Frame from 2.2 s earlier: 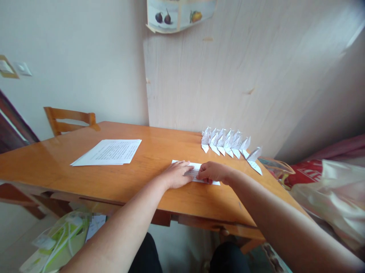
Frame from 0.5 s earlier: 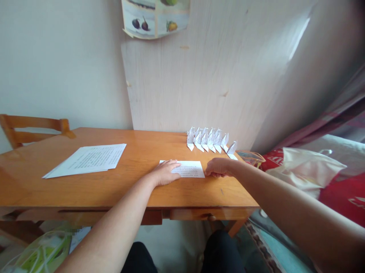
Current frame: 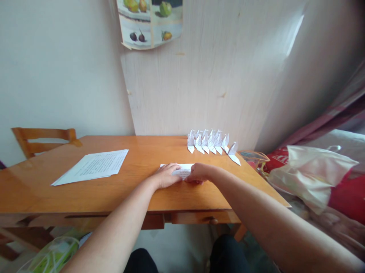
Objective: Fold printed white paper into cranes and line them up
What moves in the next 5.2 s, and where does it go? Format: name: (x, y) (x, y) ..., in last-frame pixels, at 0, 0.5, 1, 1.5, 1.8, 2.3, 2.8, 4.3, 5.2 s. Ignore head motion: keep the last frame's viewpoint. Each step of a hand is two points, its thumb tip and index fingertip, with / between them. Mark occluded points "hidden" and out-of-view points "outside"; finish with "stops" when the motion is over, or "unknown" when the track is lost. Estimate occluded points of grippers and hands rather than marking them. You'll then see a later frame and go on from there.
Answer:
folded printed white paper: (183, 171) (181, 172) (178, 173) (179, 173) (179, 173) (182, 173) (182, 173) (190, 192) (186, 188)
left hand: (181, 178)/(182, 167) (176, 180)/(178, 166) (162, 182)/(164, 163) (152, 181)/(153, 164) (154, 173)/(154, 163) (165, 177)/(166, 167) (168, 178)/(169, 168) (182, 198)/(184, 192) (186, 196)/(185, 192)
right hand: (187, 183)/(194, 182) (187, 183)/(193, 183) (187, 183)/(195, 184) (187, 183)/(195, 182) (190, 175)/(196, 178) (199, 165)/(201, 171) (200, 183)/(198, 174) (210, 203)/(206, 200) (202, 185)/(203, 182)

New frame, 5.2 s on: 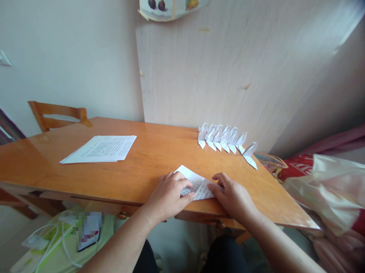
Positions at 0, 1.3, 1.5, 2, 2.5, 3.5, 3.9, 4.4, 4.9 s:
folded printed white paper: (195, 185) (195, 186) (196, 185) (194, 184) (190, 184) (200, 167) (193, 163) stops
left hand: (195, 195)/(194, 190) (193, 197)/(194, 190) (194, 197)/(194, 189) (189, 201)/(194, 194) (194, 216)/(197, 201) (197, 158)/(198, 161) (206, 182)/(210, 179) (208, 188)/(207, 177) (192, 174)/(194, 178)
right hand: (212, 185)/(214, 181) (211, 185)/(212, 185) (211, 185)/(212, 186) (211, 185)/(212, 185) (211, 185)/(212, 186) (207, 164)/(205, 162) (210, 165)/(207, 164) (212, 166)/(206, 163) (208, 179)/(204, 177)

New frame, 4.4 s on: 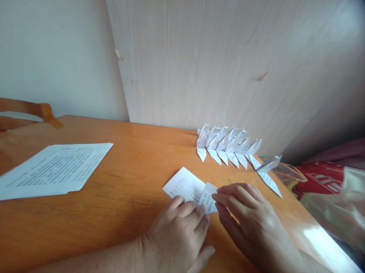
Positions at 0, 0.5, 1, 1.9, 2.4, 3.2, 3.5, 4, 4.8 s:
left hand: (216, 249)/(212, 221) (189, 216)/(192, 223) (183, 208)/(190, 212) (185, 206)/(191, 209) (192, 210)/(191, 208) (193, 210)/(196, 206) (192, 211)/(204, 203) (191, 206)/(207, 200) (195, 208)/(210, 199)
right hand: (222, 207)/(211, 200) (214, 224)/(207, 219) (213, 228)/(206, 210) (214, 227)/(207, 209) (214, 227)/(206, 209) (214, 228)/(207, 215) (214, 227)/(206, 213) (213, 228)/(205, 211) (212, 228)/(204, 210)

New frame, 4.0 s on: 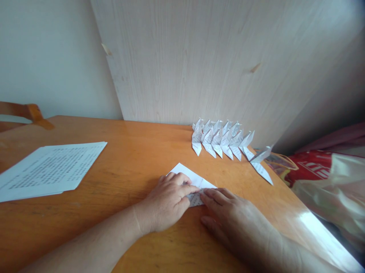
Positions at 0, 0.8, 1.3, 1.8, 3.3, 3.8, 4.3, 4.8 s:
folded printed white paper: (193, 184) (193, 183) (194, 184) (196, 186) (199, 188) (197, 187) stops
left hand: (186, 198)/(201, 192) (190, 200)/(205, 190) (193, 200)/(205, 189) stops
right hand: (208, 217)/(200, 202) (206, 217)/(199, 201) (207, 218)/(200, 199) (201, 250)/(197, 202) (239, 226)/(235, 199) (217, 198)/(213, 195) (211, 202)/(212, 199) (201, 203)/(210, 199)

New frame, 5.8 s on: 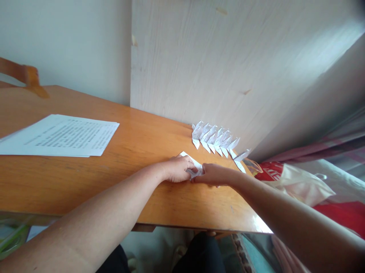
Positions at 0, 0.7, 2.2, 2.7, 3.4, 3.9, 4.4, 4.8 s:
folded printed white paper: (194, 167) (195, 168) (198, 171) (196, 170) (199, 171) (199, 171) (197, 181) (194, 190)
right hand: (192, 182)/(201, 181) (202, 183)/(206, 182) (227, 183)/(228, 181) (214, 176)/(216, 175) (214, 178)/(215, 180) (208, 194)/(205, 180) (203, 227)/(201, 189) (216, 227)/(202, 213)

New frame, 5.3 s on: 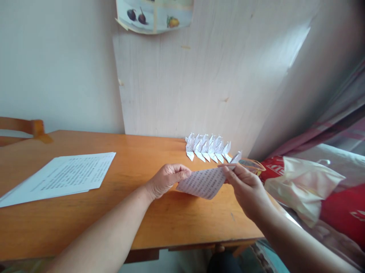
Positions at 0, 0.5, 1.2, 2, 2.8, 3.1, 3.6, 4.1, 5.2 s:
folded printed white paper: (204, 182) (191, 181) (191, 186) (198, 196) (196, 192) stops
left hand: (190, 172)/(191, 178) (184, 167)/(180, 167) (184, 173)/(182, 173) (186, 190)/(187, 190) (185, 201)/(189, 199) (184, 200)/(188, 200) (193, 198)/(188, 199) (190, 200)/(189, 198) (188, 200)/(189, 198)
right hand: (224, 168)/(218, 171) (208, 175)/(210, 166) (192, 213)/(193, 184) (217, 217)/(203, 210) (211, 196)/(213, 203) (207, 190)/(210, 193) (207, 191)/(208, 186) (207, 192)/(209, 190) (207, 193)/(206, 192)

